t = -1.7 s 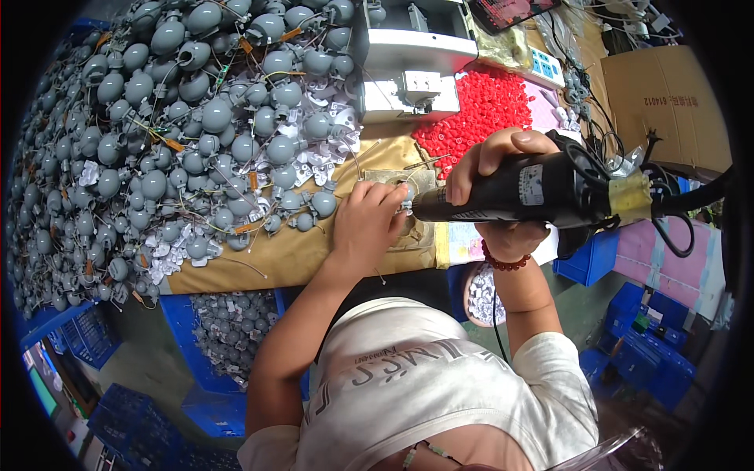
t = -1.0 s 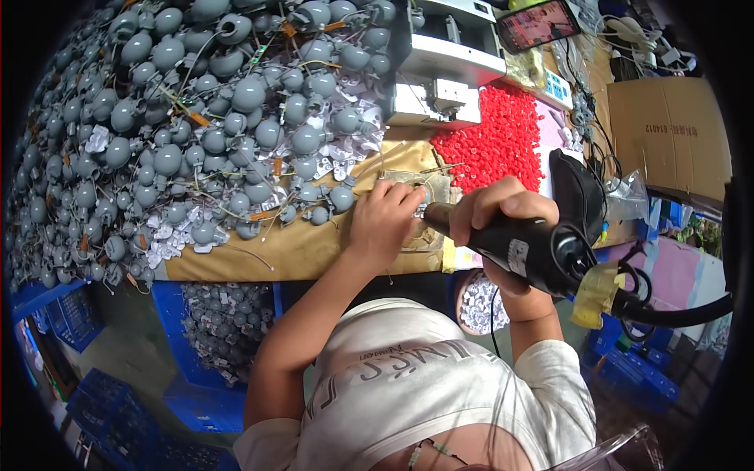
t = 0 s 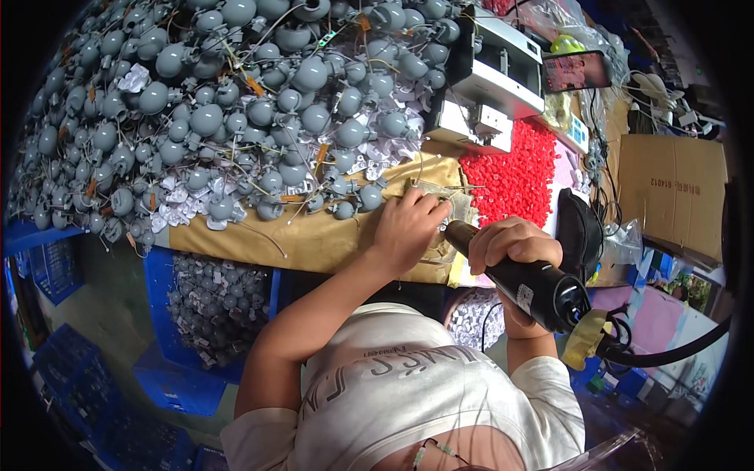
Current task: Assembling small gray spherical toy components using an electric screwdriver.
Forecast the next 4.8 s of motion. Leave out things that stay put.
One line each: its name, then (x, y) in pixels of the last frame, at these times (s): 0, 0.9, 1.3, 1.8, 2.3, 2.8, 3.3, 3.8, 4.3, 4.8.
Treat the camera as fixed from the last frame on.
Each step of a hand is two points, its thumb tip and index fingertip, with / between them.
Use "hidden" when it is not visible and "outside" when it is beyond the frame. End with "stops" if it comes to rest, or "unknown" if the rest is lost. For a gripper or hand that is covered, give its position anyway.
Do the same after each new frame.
black electric screwdriver: (521, 277) (523, 275) (506, 280) (499, 279) (513, 265) (506, 276) (495, 280) stops
left hand: (432, 231)/(448, 207) (436, 230)/(447, 210) (435, 234)/(448, 215) (434, 236)/(447, 215) (434, 235)/(448, 214) (435, 236)/(446, 213) (436, 236)/(447, 214) (436, 235)/(447, 213) (434, 237)/(447, 211) (428, 250)/(447, 213)
right hand: (512, 336)/(513, 256) (535, 290)/(535, 269) (514, 307)/(511, 303) (512, 309)/(503, 311) (530, 295)/(525, 288) (519, 307)/(518, 294) (504, 313)/(495, 309) (509, 317)/(494, 312) (502, 317)/(490, 311) (504, 320)/(495, 315)

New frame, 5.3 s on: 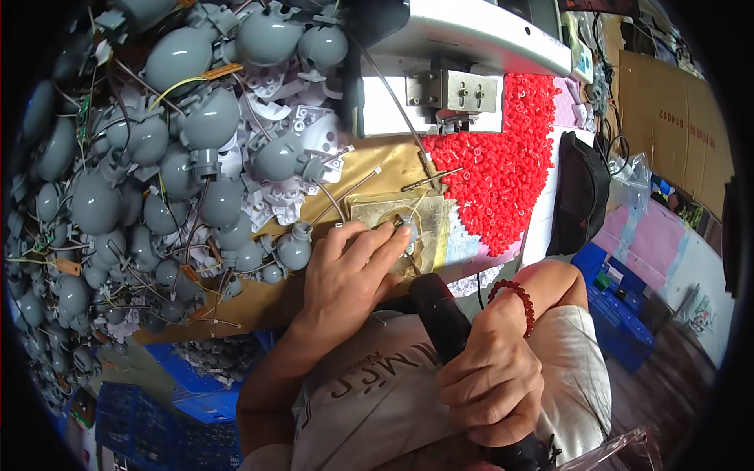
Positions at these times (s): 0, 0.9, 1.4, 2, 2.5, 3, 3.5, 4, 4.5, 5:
black electric screwdriver: (477, 371) (470, 375) (468, 379) (574, 338) (635, 304) (648, 70) (626, 114) (575, 294) (562, 302) (553, 314)
left hand: (386, 279)/(406, 232) (388, 278)/(406, 232) (387, 278)/(408, 231) (395, 265)/(407, 224) (392, 251)/(401, 222) (391, 244)/(397, 220) stops
right hand: (496, 428)/(476, 431) (470, 435)/(462, 434) (468, 435)/(446, 432) (588, 407)/(599, 345) (644, 401)/(700, 307) unknown

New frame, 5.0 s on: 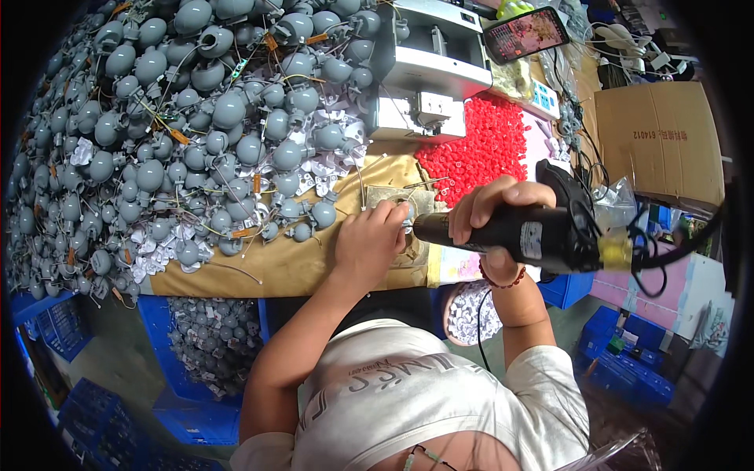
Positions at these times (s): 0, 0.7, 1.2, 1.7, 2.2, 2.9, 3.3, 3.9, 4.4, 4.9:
black electric screwdriver: (512, 233) (492, 265) (540, 197) (540, 174) (509, 242) (486, 158) (483, 146) stops
gray ball assembly with white cap: (408, 218) (408, 217) (406, 217) (405, 226) (382, 249) (376, 273) (381, 283) hidden hidden hidden
left hand: (398, 234)/(405, 209) (399, 236)/(406, 211) (398, 237)/(398, 209) (397, 246)/(395, 207) (387, 268)/(376, 221) (362, 262)/(390, 246) (365, 275)/(397, 258) (254, 364)/(248, 345) (319, 189)/(327, 183) (396, 246)/(404, 229)
right hand: (478, 260)/(513, 194) (467, 307)/(494, 255) (517, 214)/(538, 155) (523, 186)/(539, 128) (490, 249)/(500, 226) (489, 143)/(490, 127) (431, 262)/(418, 245) (486, 215)/(483, 203) (486, 209)/(487, 202) (436, 236)/(443, 227)

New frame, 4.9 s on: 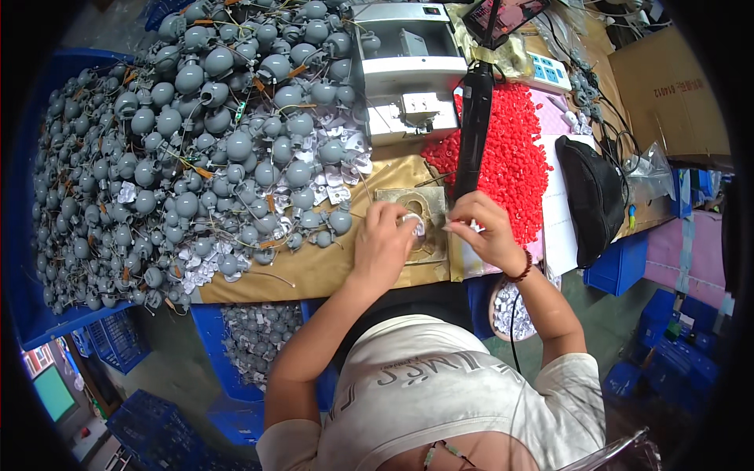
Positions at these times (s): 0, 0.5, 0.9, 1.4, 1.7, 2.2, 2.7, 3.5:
gray wired ball assembly: (339, 220) (339, 220) (336, 218) (331, 267) (392, 272) (280, 246) (316, 263) (402, 246)
left hand: (413, 243)/(417, 226) (362, 249)/(358, 223) (347, 236)/(346, 199) (339, 280)/(329, 237) (383, 288)/(403, 262) (283, 262)/(272, 253) (302, 288)/(310, 288) (410, 277)/(418, 267)
right hand: (449, 229)/(454, 219) (412, 234)/(416, 227) (416, 237)/(414, 221) (402, 237)/(400, 209) (360, 255)/(340, 227) (312, 199)/(303, 185) (372, 213)/(347, 191) (425, 243)/(412, 225)

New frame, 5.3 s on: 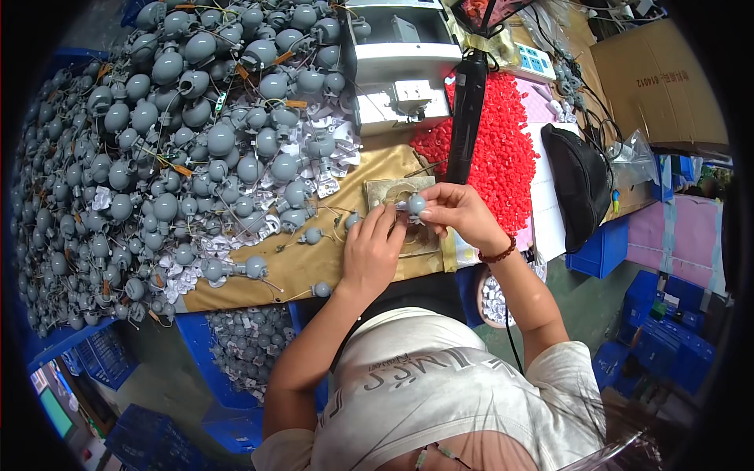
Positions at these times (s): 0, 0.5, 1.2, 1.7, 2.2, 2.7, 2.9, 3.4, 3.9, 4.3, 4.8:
black electric screwdriver: (465, 120) (465, 120) (561, 89) (455, 25) (495, 158) (496, 184) (499, 222) (487, 234) (485, 240) (492, 122) (467, 110)
left hand: (393, 238)/(401, 221) (397, 226)/(401, 207) (402, 223)/(403, 201) (402, 222)/(401, 202) (400, 223)/(400, 200) (401, 223)/(401, 200) (402, 225)/(403, 201) (405, 225)/(405, 201) (405, 227)/(405, 203) (404, 223)/(400, 198) (401, 229)/(403, 210)
right hand: (422, 212)/(416, 199) (408, 212)/(416, 190) (480, 95)/(523, 53) (401, 46)/(419, 16) (413, 189)/(437, 120) (424, 204)/(452, 137) (427, 227)/(458, 167) (424, 240)/(463, 190) (423, 237)/(461, 198) (469, 132)/(487, 110) (417, 180)/(418, 178)

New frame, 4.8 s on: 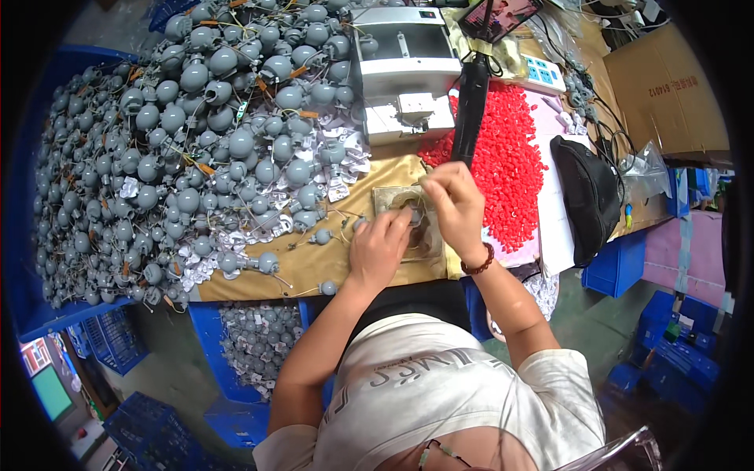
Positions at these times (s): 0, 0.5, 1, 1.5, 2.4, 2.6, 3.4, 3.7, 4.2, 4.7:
white plastic cap: hidden hidden (226, 278) (413, 242) (404, 230) (406, 219) (407, 218) (407, 218) (406, 218) (412, 219)
gray wired ball assembly: (359, 224) (359, 224) (359, 224) (359, 224) (359, 224) (359, 224) (352, 253) (389, 260) (392, 257) (370, 237)
left hand: (406, 235)/(408, 216) (263, 345)/(261, 330) (232, 281)/(219, 271) (404, 256)/(403, 245) (400, 237)/(403, 215) (341, 226)/(348, 208) (370, 243)/(363, 240) (399, 261)/(395, 249) (397, 257)/(395, 245) (404, 254)/(411, 224)
right hand: (421, 188)/(422, 186) (449, 204)/(448, 198) (493, 187)/(490, 180) (491, 188)/(492, 183) (415, 234)/(412, 223) (416, 236)/(411, 225) (399, 229)/(384, 215) (423, 235)/(412, 224) (424, 242)/(415, 227) (449, 235)/(434, 221)

